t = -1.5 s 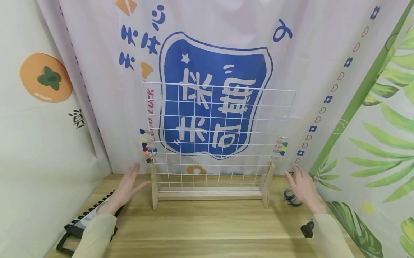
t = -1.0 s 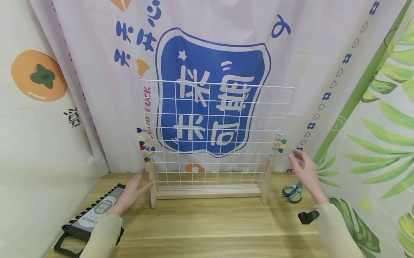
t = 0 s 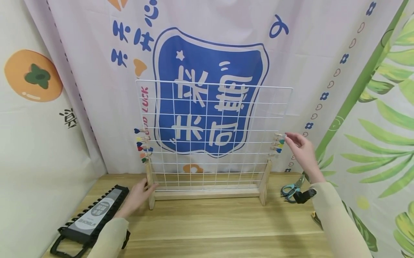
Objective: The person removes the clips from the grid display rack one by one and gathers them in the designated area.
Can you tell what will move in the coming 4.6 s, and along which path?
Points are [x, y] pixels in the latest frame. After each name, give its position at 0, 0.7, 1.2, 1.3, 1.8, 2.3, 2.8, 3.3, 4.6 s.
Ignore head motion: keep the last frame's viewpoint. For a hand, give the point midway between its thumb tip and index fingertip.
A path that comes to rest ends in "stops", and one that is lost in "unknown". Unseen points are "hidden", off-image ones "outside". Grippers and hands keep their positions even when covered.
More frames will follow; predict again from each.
white heart wooden clip: [279, 135] [280, 135] [281, 136] [281, 136] [281, 136] [286, 136] [286, 145] [268, 172] [235, 212]
right hand: [280, 135] [279, 135] [280, 135] [280, 135] [280, 135] [285, 135] [285, 145] [267, 173] [232, 209]

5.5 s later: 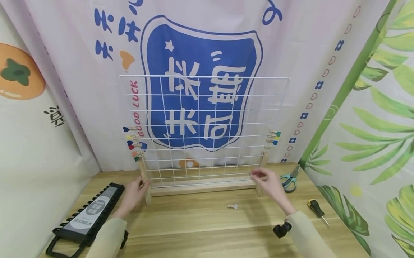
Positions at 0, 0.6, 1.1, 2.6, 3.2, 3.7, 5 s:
teal heart wooden clip: [276, 133] [276, 133] [274, 132] [257, 183] [246, 204] stops
right hand: [246, 174] [277, 134] [273, 132] [253, 183] [243, 202] [243, 205] [272, 139]

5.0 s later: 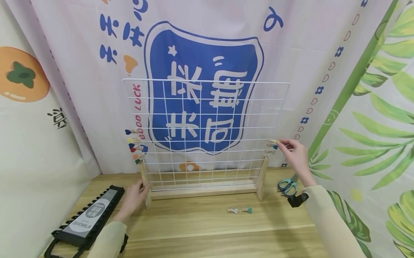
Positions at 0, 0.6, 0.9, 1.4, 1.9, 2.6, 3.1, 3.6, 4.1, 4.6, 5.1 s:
yellow heart wooden clip: [274, 142] [274, 142] [277, 144] [257, 176] [237, 211] [233, 219] stops
blue heart wooden clip: [272, 146] [272, 146] [272, 146] [272, 146] [272, 146] [272, 146] [272, 146] [272, 146] [273, 146] [273, 147] [274, 158]
right hand: [273, 142] [275, 142] [276, 146] [256, 176] [234, 211] [231, 218] [240, 199] [269, 154] [271, 146] [272, 147] [273, 159]

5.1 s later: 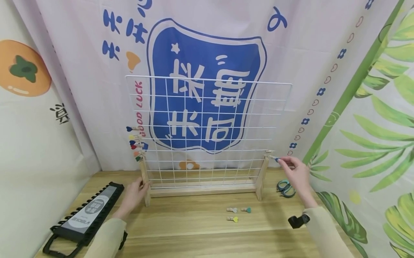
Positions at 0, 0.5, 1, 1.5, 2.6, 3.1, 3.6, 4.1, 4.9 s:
blue heart wooden clip: [275, 158] [257, 197] [250, 217] stops
white heart wooden clip: [270, 151] [270, 151] [270, 151] [270, 151] [271, 151] [271, 152] [273, 151] [271, 164] [251, 212]
right hand: [273, 160] [255, 198] [246, 216] [245, 217] [269, 152] [270, 153] [272, 153] [270, 166] [248, 212]

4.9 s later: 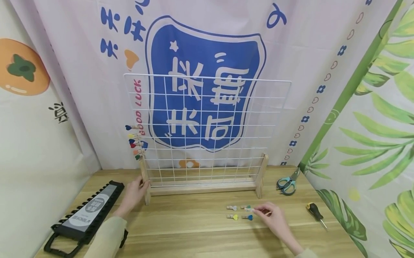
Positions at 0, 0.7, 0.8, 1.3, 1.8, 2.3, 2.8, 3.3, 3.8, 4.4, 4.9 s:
white heart wooden clip: [250, 210] [248, 226] stops
left hand: [144, 182] [144, 180] [144, 179] [144, 180] [144, 181] [144, 180] [144, 179] [139, 174] [114, 139] [122, 127] [119, 128]
right hand: [247, 210] [245, 224] [245, 224] [248, 218] [262, 179] [258, 160] stops

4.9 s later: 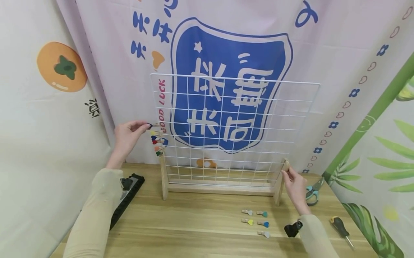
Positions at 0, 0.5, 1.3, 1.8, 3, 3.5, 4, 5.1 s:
navy heart wooden clip: [152, 125] [145, 135] [189, 192] [195, 202] [194, 207] stops
yellow heart wooden clip: [155, 133] [155, 133] [155, 133] [155, 133] [155, 133] [155, 133] [155, 132] [148, 128]
left hand: [143, 124] [137, 135] [181, 190] [189, 201] [174, 188] [143, 148] [145, 131] [137, 126]

